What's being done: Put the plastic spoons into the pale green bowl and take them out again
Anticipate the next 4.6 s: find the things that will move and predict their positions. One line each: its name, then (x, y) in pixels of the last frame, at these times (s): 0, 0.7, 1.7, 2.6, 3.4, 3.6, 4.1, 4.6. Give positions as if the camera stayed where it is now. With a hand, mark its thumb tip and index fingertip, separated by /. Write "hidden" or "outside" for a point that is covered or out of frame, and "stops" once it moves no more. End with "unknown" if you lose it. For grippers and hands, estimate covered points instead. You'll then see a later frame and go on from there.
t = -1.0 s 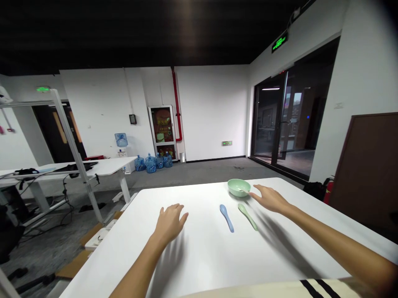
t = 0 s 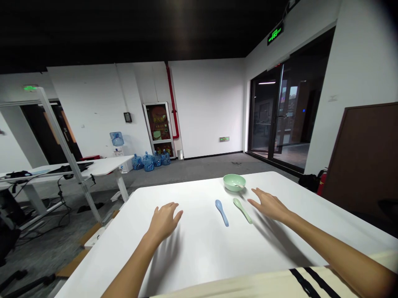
beige plastic spoon: (238, 187) (238, 187) (238, 187) hidden (216, 199) (213, 206) (214, 211) (214, 211)
right hand: (250, 199)/(251, 190) (250, 199)/(251, 191) (241, 185)/(245, 187) unknown

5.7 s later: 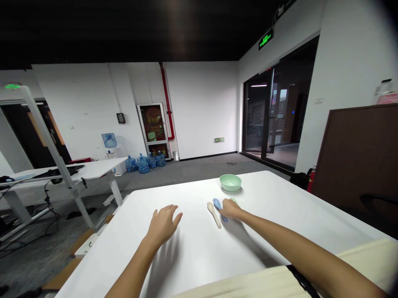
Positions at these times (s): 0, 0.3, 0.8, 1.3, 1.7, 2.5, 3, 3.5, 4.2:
blue plastic spoon: (220, 209) (229, 197) (256, 199) (258, 202) (259, 202) (259, 204) stops
right hand: (222, 212)/(224, 212) (233, 203)/(236, 207) (260, 203)/(262, 204) (264, 206)/(264, 206) (263, 206)/(264, 206) (261, 204)/(264, 205) (238, 189)/(239, 184) (238, 203)/(237, 195) (238, 205)/(238, 197)

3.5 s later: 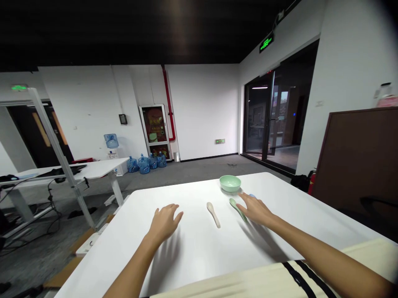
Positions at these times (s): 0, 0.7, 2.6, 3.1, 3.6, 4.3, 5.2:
beige plastic spoon: (213, 214) (213, 214) hidden (218, 191) (233, 182) (231, 187) hidden

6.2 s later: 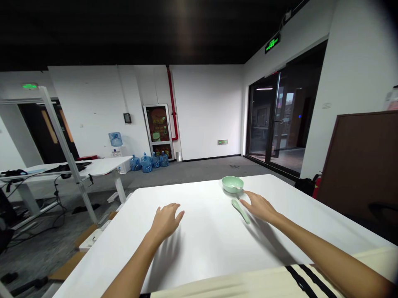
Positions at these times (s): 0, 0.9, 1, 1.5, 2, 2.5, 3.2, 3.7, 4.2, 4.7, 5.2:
beige plastic spoon: (236, 190) (236, 190) (236, 190) (236, 190) (236, 190) (236, 190) (234, 187) (233, 187) (235, 183) (241, 200) (245, 205)
right hand: (242, 199)/(242, 192) (242, 201)/(243, 195) (242, 201)/(243, 195) (242, 201)/(243, 196) (242, 202)/(243, 197) (239, 191)/(242, 191) (235, 184)/(239, 185) (235, 187)/(238, 187) (238, 183)/(241, 188) (250, 210)/(253, 212) (252, 214)/(254, 215)

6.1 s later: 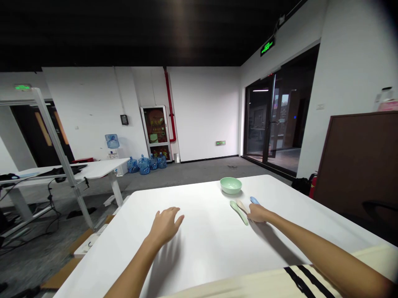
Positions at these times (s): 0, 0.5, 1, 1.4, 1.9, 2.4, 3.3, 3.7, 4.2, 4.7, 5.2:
pale green plastic spoon: (239, 212) (239, 212) (236, 209) (225, 208) (223, 213) stops
right hand: (251, 218)/(252, 218) (243, 207)/(249, 212) (240, 215)/(241, 212) (228, 213)/(233, 218) (227, 220)/(229, 221) (226, 221)/(230, 221) (240, 202)/(241, 192) (243, 205)/(245, 195) (243, 206)/(245, 196) (244, 201)/(247, 197) (247, 214)/(248, 213)

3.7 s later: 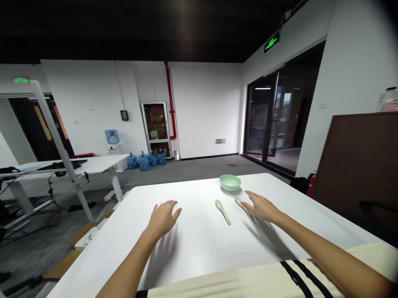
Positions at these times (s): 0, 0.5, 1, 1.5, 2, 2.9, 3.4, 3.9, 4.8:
beige plastic spoon: (243, 207) (243, 207) (243, 207) (240, 203) (232, 182) (233, 186) stops
right hand: (241, 201)/(244, 192) (242, 202)/(243, 193) (243, 197)/(245, 194) (245, 211)/(246, 209) (239, 190)/(241, 192) (231, 185)/(234, 183) (233, 179)/(236, 180) (240, 195)/(241, 189) (242, 199)/(243, 194)

